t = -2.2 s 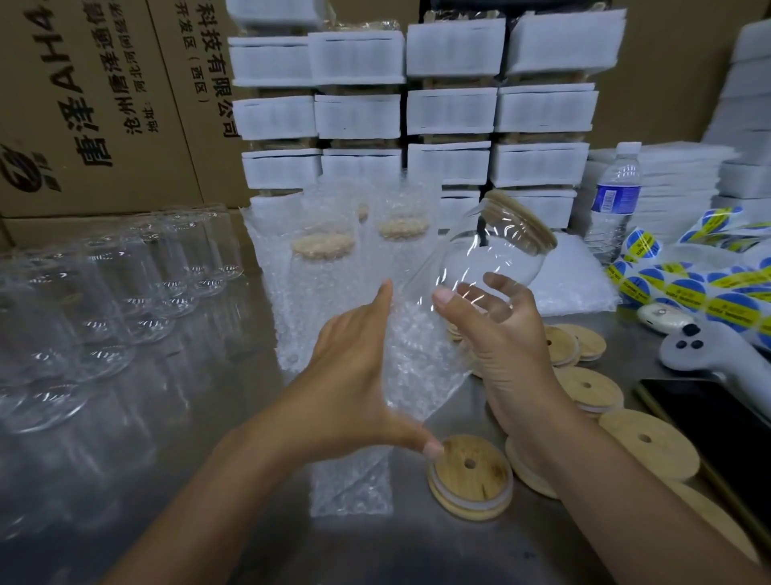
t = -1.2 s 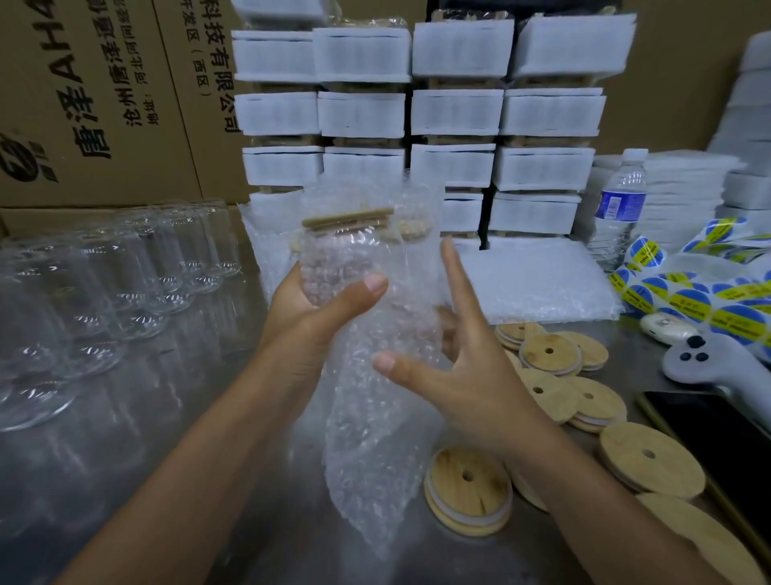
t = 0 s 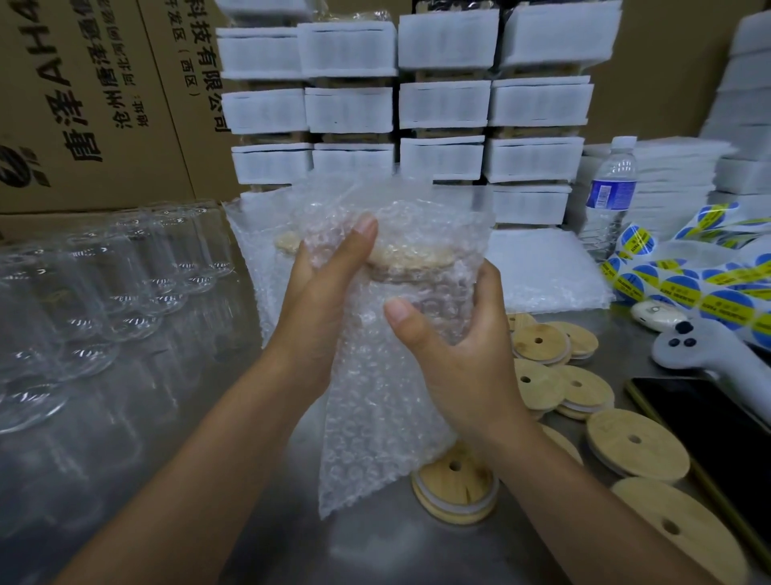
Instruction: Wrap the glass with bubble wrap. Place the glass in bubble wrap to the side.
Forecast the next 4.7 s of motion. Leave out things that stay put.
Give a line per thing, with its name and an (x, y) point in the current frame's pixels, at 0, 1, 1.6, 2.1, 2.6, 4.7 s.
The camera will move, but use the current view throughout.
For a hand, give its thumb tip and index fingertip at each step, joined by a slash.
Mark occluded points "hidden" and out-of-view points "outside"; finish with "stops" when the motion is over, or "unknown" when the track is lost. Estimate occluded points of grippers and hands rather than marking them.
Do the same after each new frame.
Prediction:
glass with wooden lid: (410, 335) (408, 329) (400, 301) (419, 297) (405, 296) (403, 290)
bubble wrap bag: (392, 350) (385, 309) (397, 286) (416, 284) (405, 282) (408, 275)
clear glass: (18, 350) (18, 350) (18, 350) (18, 350) (18, 350) (106, 228)
left hand: (377, 220)/(363, 216) (371, 330)/(397, 322) (312, 340)/(318, 324) (311, 345)/(307, 327) (309, 341)/(305, 329) (211, 330)/(204, 337)
right hand: (388, 303)/(438, 240) (371, 337)/(412, 268) (360, 304)/(429, 239) (384, 303)/(439, 248) (364, 308)/(431, 255) outside/(69, 190)

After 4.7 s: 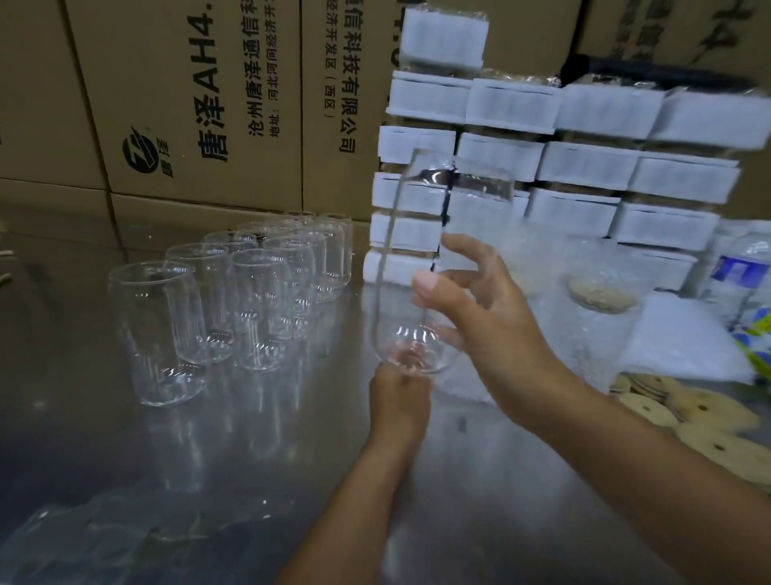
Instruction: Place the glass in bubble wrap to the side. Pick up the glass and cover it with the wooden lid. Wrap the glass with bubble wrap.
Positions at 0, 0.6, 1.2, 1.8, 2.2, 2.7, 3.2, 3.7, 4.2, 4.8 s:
clear glass: (436, 263) (589, 397) (560, 391) (573, 396) (604, 407) (598, 409) (584, 410) (576, 413) (570, 402) (546, 381)
round wooden lid: (688, 540) (688, 540) (681, 532) (714, 395) (690, 294) (626, 322) (588, 317) (579, 328) (570, 316) (548, 297)
bubble wrap bag: hidden hidden hidden hidden hidden hidden hidden (696, 327) (691, 327) outside
left hand: (431, 353)/(433, 360) (648, 429)/(574, 355) (627, 424)/(558, 361) (639, 433)/(562, 365) (670, 469)/(585, 378) (676, 455)/(589, 375) (653, 443)/(572, 374) (637, 453)/(567, 373) (638, 442)/(567, 364) (615, 410)/(544, 351)
right hand: (410, 279)/(435, 231) (609, 415)/(590, 342) (698, 580)/(637, 473) (754, 393)/(697, 421) (740, 286)/(739, 259) (643, 320)/(643, 313) (684, 304)/(654, 287) (639, 342)/(637, 334) (631, 338)/(633, 345) outside

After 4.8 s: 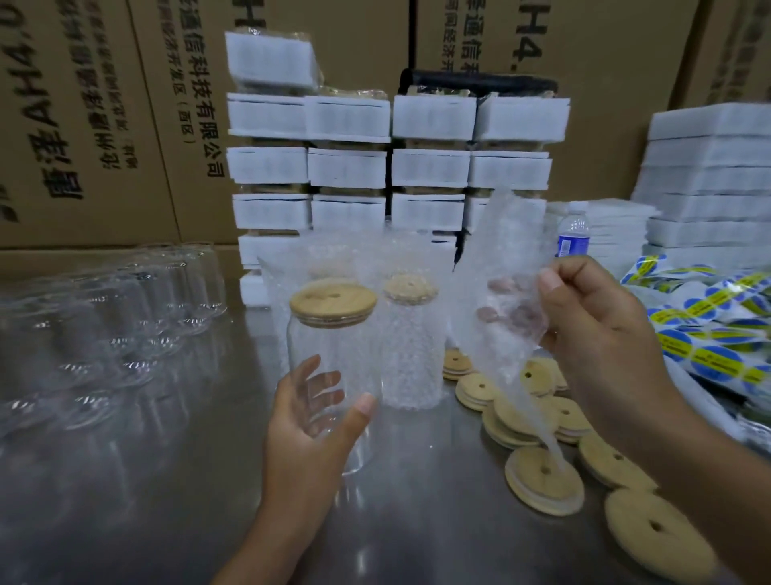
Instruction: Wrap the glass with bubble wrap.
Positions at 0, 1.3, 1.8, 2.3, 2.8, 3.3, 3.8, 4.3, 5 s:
clear glass: (334, 386) (428, 385) (513, 387) (518, 392) (493, 376) (402, 399) (336, 413) (353, 387) (379, 428)
round wooden lid: (333, 302) (444, 309) (542, 313) (559, 301) (537, 306) (416, 329) (325, 338) (326, 309) (381, 349)
bubble wrap bag: (504, 302) outside (296, 546) (290, 551) (346, 533) (347, 533) (345, 527) (347, 445) (354, 435)
left hand: (365, 404)/(327, 357) (475, 436)/(393, 357) (441, 472)/(405, 469) (389, 432)/(398, 459) (440, 466)/(407, 381) (454, 450)/(382, 334) (388, 404)/(348, 336) (357, 328)/(330, 302) (329, 388)/(294, 319)
right hand: (538, 268)/(525, 284) (400, 430)/(439, 339) (474, 377)/(534, 330) (507, 385)/(525, 319) (466, 377)/(502, 333) (381, 418)/(409, 347) (369, 437)/(374, 347) unknown

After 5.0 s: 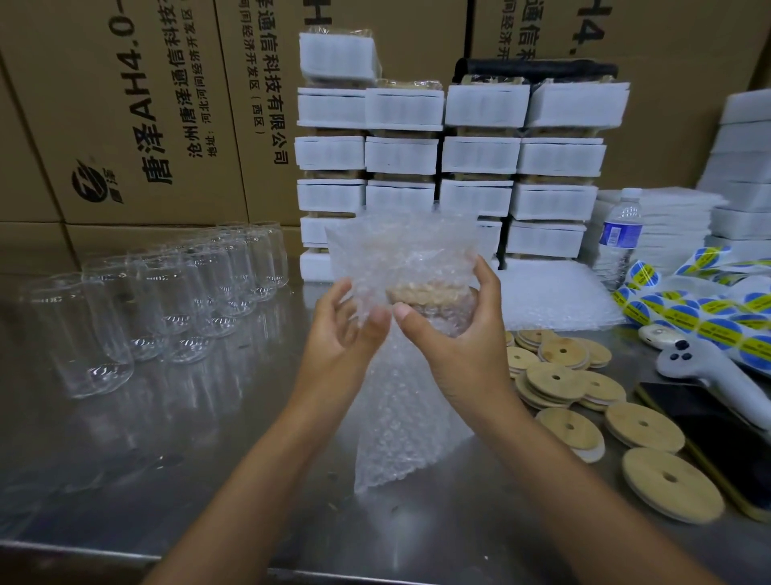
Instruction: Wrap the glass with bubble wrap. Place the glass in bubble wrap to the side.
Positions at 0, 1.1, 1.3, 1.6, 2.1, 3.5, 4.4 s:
clear glass: (424, 356) (391, 332) (380, 322) (370, 311) (358, 318) (350, 325) (342, 312)
round wooden lid: (429, 296) (404, 271) (395, 267) (391, 264) (383, 278) (372, 280) (367, 279)
bubble wrap bag: (407, 350) (379, 330) (372, 318) (364, 303) (356, 302) (348, 308) (338, 295)
left hand: (393, 309)/(360, 274) (395, 377)/(399, 352) (382, 369)/(393, 343) (370, 351)/(372, 328) (369, 363)/(359, 328) (343, 357)/(341, 329) (217, 314)/(137, 296)
right hand: (393, 307)/(464, 248) (394, 346)/(412, 304) (380, 344)/(409, 292) (365, 334)/(398, 296) (354, 344)/(405, 295) (343, 374)/(409, 303) (365, 360)/(424, 298)

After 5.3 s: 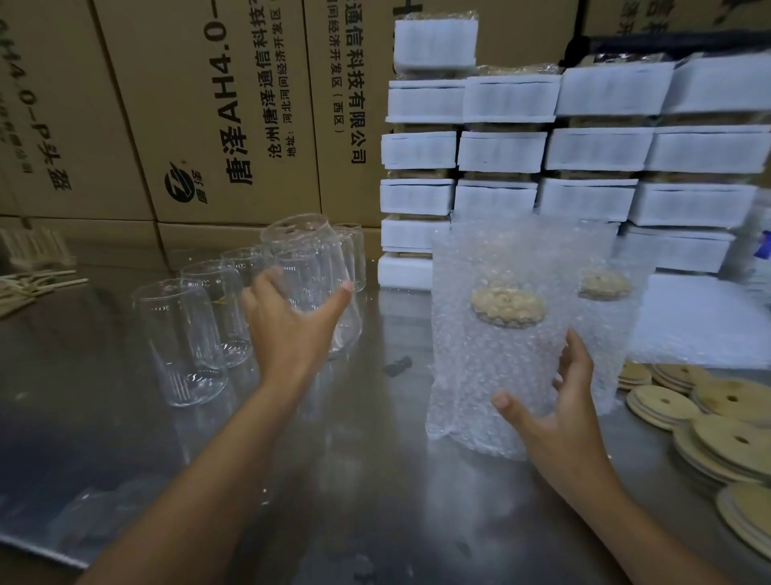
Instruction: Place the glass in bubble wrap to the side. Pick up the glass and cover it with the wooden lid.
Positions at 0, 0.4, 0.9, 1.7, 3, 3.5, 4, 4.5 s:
clear glass: (311, 287) (449, 382) (543, 455) (561, 477) (544, 465) (546, 474) (546, 488) (544, 486)
round wooden lid: (735, 399) (735, 399) (735, 399) (722, 386) (539, 346) (545, 353) (532, 356) (527, 356)
left hand: (347, 281)/(292, 275) (463, 370)/(413, 306) (562, 462)/(497, 370) (577, 478)/(511, 379) (577, 471)/(504, 368) (591, 481)/(504, 369) (587, 475)/(510, 361) (576, 478)/(502, 368)
right hand: (485, 391)/(562, 320) (514, 379)/(576, 330) (646, 402)/(661, 369) (702, 385)/(752, 364) (540, 361)/(514, 310) (523, 364)/(530, 333) (516, 378)/(512, 334) (496, 378)/(506, 336)

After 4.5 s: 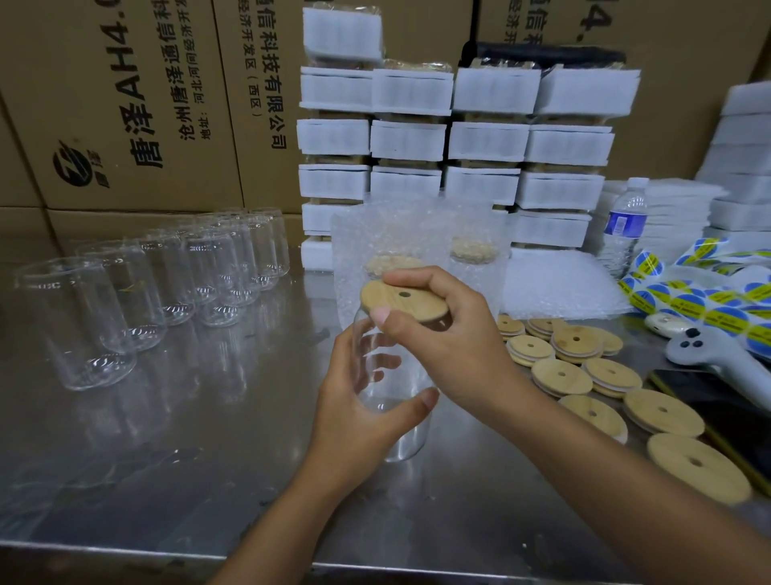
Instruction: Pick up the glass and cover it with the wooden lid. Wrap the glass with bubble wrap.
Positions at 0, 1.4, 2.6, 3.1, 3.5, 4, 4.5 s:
clear glass: (395, 380) (476, 350) (477, 350) (475, 344) (470, 313) (530, 314) (617, 319)
round wooden lid: (405, 300) (472, 277) (479, 276) (472, 258) (470, 215) (539, 224) (643, 254)
bubble wrap bag: hidden (562, 275) (567, 234) (600, 317) (530, 395) (583, 421) (583, 421)
left hand: (434, 385)/(385, 311) (507, 365)/(462, 305) (513, 360)/(465, 297) (516, 355)/(458, 283) (516, 323)/(453, 253) (578, 328)/(507, 258) (632, 389)/(560, 274)
right hand: (368, 311)/(377, 278) (512, 302)/(525, 299) (598, 246)/(595, 246) (687, 281)/(649, 252) (596, 364)/(588, 358) (633, 332)/(638, 297) (585, 311)/(618, 268)

